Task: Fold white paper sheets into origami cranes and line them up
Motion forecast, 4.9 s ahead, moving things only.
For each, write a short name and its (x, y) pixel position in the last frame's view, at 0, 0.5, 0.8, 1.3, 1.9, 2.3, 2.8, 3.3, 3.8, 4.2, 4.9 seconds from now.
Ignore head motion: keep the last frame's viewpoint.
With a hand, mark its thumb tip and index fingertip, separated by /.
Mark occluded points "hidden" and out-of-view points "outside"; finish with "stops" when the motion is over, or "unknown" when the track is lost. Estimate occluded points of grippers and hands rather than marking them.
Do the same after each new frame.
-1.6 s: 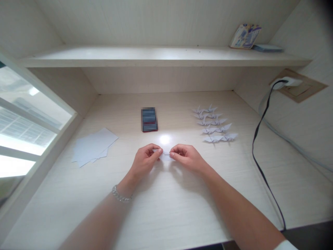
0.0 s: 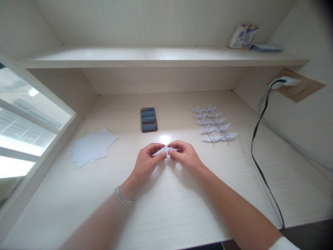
left hand: (166, 154)/(165, 147) (165, 151)/(164, 145) (164, 151)/(163, 145) (167, 154)/(166, 153) (166, 155)/(166, 154) (166, 156)/(168, 156) (165, 155)/(167, 153) stops

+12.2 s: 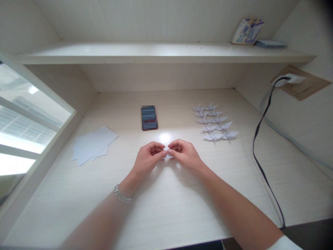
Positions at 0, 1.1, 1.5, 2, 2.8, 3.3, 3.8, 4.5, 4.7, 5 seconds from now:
right hand: (168, 151)/(168, 148) (170, 151)/(170, 147) (172, 152)/(171, 146) (172, 153)/(172, 149) (171, 152)/(170, 147) (170, 151)/(170, 146) (171, 151)/(171, 145) (174, 155)/(171, 152) stops

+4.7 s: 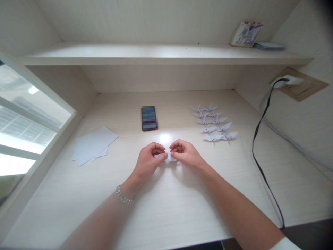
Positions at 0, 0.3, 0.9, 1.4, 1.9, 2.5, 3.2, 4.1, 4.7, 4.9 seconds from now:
partly folded white origami paper: (169, 156) (169, 156) (167, 157) (169, 156) (168, 154) (165, 145) (166, 150) (167, 150) stops
left hand: (167, 155)/(165, 151) (167, 154)/(164, 150) (164, 157)/(166, 152) (166, 155)/(166, 152) (165, 155)/(166, 149) (161, 147)/(161, 142) (166, 150)/(167, 153) (167, 153)/(168, 150) (167, 152)/(167, 151) (168, 153)/(168, 153)
right hand: (173, 155)/(171, 150) (174, 154)/(172, 151) (173, 155)/(173, 151) (176, 156)/(172, 152) (175, 153)/(173, 148) (170, 148)/(172, 149) (170, 150)/(174, 143) (170, 148)/(166, 147) (169, 151)/(167, 152) (168, 153)/(167, 153)

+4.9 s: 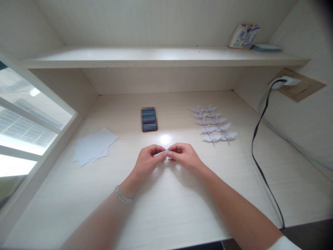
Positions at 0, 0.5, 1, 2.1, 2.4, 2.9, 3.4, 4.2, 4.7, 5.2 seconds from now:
left hand: (168, 154)/(167, 154) (166, 155)/(166, 154) (166, 155)/(166, 153) (166, 153)/(167, 150) (166, 152)/(167, 151) (166, 152)/(167, 150) (166, 153)/(163, 148) stops

